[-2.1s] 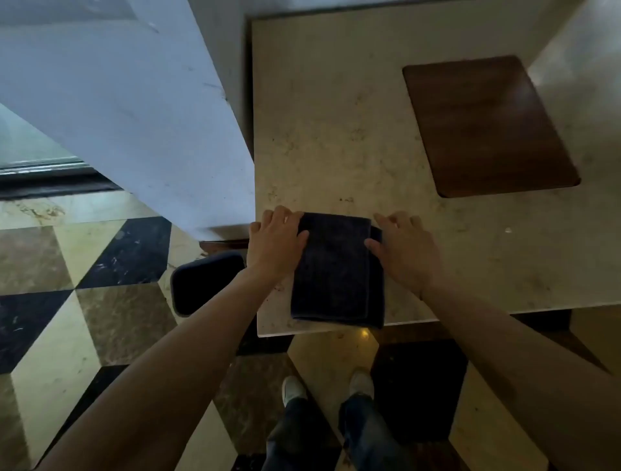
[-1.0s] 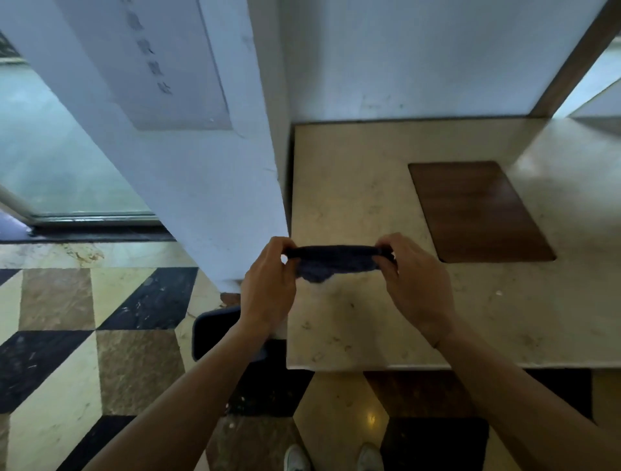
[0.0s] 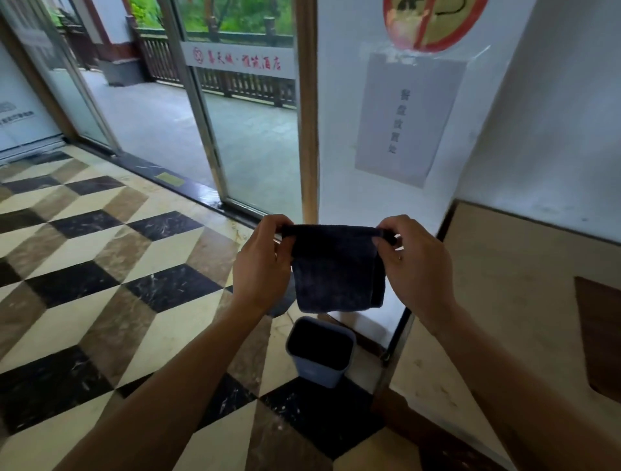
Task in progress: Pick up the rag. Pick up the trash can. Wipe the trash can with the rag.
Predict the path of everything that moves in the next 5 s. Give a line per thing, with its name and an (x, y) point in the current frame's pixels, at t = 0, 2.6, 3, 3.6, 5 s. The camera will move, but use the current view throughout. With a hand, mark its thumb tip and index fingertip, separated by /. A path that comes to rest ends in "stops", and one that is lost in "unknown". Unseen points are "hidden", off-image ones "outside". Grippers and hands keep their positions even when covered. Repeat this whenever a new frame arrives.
dark blue rag: (338, 267) hidden hidden (345, 396) (300, 392)
gray plastic trash can: (320, 351) (320, 351) (319, 355) (287, 384) (287, 383)
left hand: (285, 233)/(287, 224) (309, 368)/(310, 357) (310, 361)/(305, 357) (283, 365)/(277, 373) (284, 372)/(280, 381)

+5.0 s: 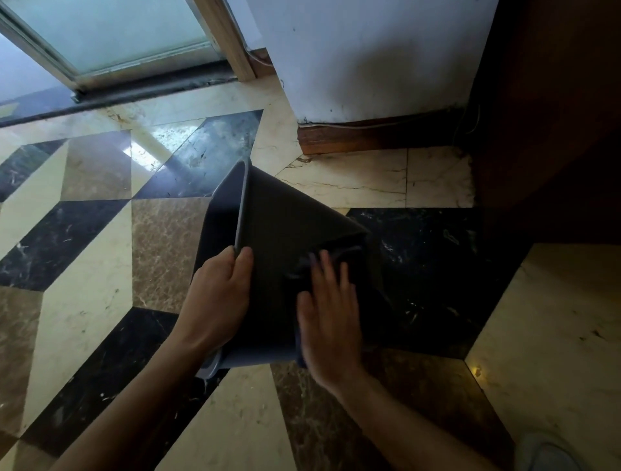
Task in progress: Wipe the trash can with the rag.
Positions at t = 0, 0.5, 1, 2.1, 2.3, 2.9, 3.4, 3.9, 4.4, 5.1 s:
dark blue rag: (325, 272) (327, 219) (383, 264) (389, 269) (386, 265) (258, 216) (378, 246) (278, 204) (334, 233) (378, 251)
gray plastic trash can: (281, 270) (278, 267) (281, 267) (280, 254) (277, 259) (303, 261) (290, 259) (296, 261) (277, 269) (274, 263)
left hand: (249, 244)/(253, 274) (243, 246)/(247, 278) (222, 204)/(232, 217) (187, 223)/(189, 255) (183, 214)/(192, 251) (229, 240)/(246, 259) (203, 227)/(220, 263) (226, 231)/(240, 250) (184, 247)/(199, 284) (208, 148)/(202, 169)
right hand: (302, 290)/(308, 254) (324, 222)/(328, 202) (393, 256)/(392, 257) (398, 251)/(397, 246) (394, 251)/(394, 247) (255, 229)/(249, 191) (383, 226)/(380, 217) (262, 222)/(258, 179) (336, 221)/(337, 206) (378, 243)/(385, 229)

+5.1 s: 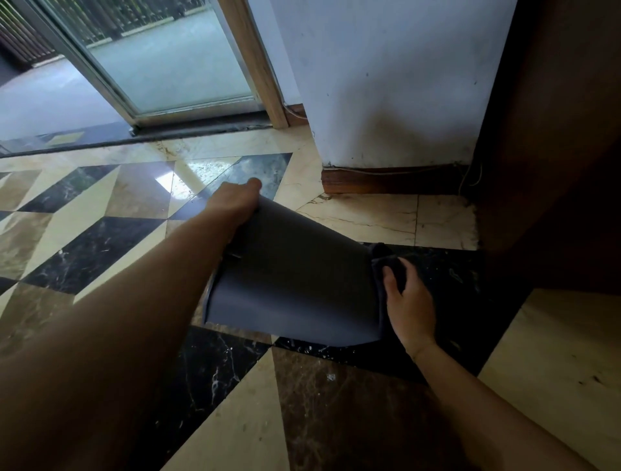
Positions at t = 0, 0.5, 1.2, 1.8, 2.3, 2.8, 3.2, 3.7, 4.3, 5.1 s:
dark blue rag: (386, 277) (398, 288) (404, 306) (323, 240) (355, 233) (354, 279) (332, 224) (408, 268) (410, 291) (424, 286)
gray plastic trash can: (296, 277) (310, 274) (325, 269) (346, 262) (325, 273) (335, 269) (339, 275) (336, 276) (325, 280) (324, 268)
left hand: (257, 179)/(247, 195) (272, 178)/(268, 196) (271, 231)/(277, 247) (299, 269)/(313, 272) (276, 282)/(289, 292) (288, 271)/(297, 280) (292, 284)/(303, 294) (274, 285)/(289, 289) (296, 186)/(292, 194) (270, 200)/(275, 222)
right hand: (387, 268)/(393, 258) (405, 276)/(406, 269) (414, 292)/(417, 287) (321, 269)/(316, 239) (352, 245)/(360, 227) (356, 288)/(354, 273) (328, 240)/(333, 218) (411, 272)/(414, 272) (415, 293)/(417, 296) (441, 267)/(430, 271)

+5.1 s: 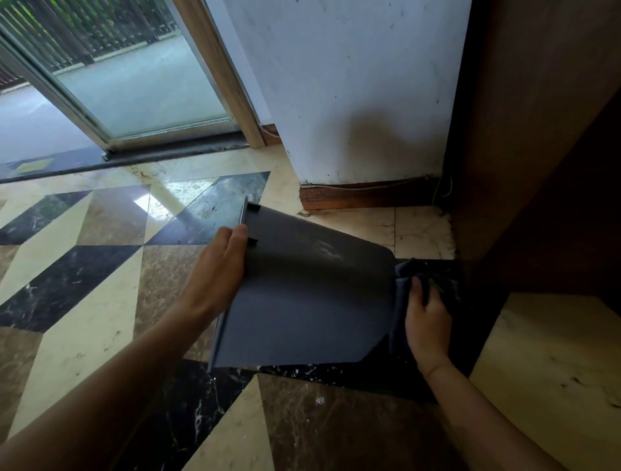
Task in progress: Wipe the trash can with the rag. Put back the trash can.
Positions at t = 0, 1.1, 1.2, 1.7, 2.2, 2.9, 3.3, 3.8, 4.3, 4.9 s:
dark blue rag: (405, 301) (302, 241) (317, 244) (408, 270) (306, 241) (403, 279) (402, 288) (404, 313) (395, 338) (413, 262)
gray plastic trash can: (303, 291) (333, 293) (320, 294) (331, 295) (339, 297) (308, 298) (303, 299) (315, 284) (313, 293) (308, 274)
left hand: (242, 227)/(249, 249) (265, 262)/(279, 280) (252, 264)/(264, 287) (260, 269)/(270, 290) (279, 271)/(288, 284) (244, 238)/(251, 229) (251, 204)/(246, 215) (261, 240)/(255, 268) (258, 237)/(261, 254) (267, 252)/(267, 250)
right hand: (419, 281)/(410, 285) (307, 257)/(307, 227) (325, 258)/(326, 233) (411, 267)/(403, 271) (297, 255)/(302, 221) (403, 274)/(398, 276) (407, 281)/(400, 290) (410, 296)/(405, 300) (401, 314)/(399, 319) (404, 204)/(394, 219)

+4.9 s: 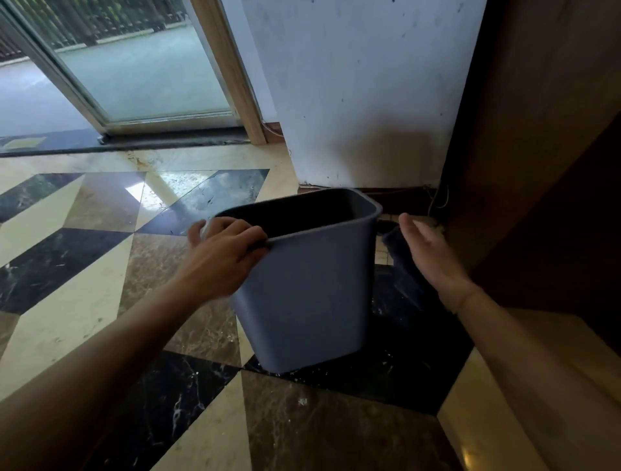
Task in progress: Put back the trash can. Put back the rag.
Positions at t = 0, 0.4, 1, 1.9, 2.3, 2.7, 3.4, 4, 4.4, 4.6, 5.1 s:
dark blue rag: (408, 267) (392, 283) (419, 275) (436, 250) (326, 38) hidden hidden hidden hidden hidden hidden
gray plastic trash can: (303, 272) (287, 276) (308, 274) (331, 206) stops
left hand: (264, 246)/(263, 245) (213, 259)/(213, 227) (216, 275)/(214, 253) (250, 209)/(255, 209) outside/(238, 37) unknown
right hand: (404, 210)/(392, 224) (364, 236)/(365, 248) (395, 238)/(391, 232) (432, 207)/(439, 201) outside unknown

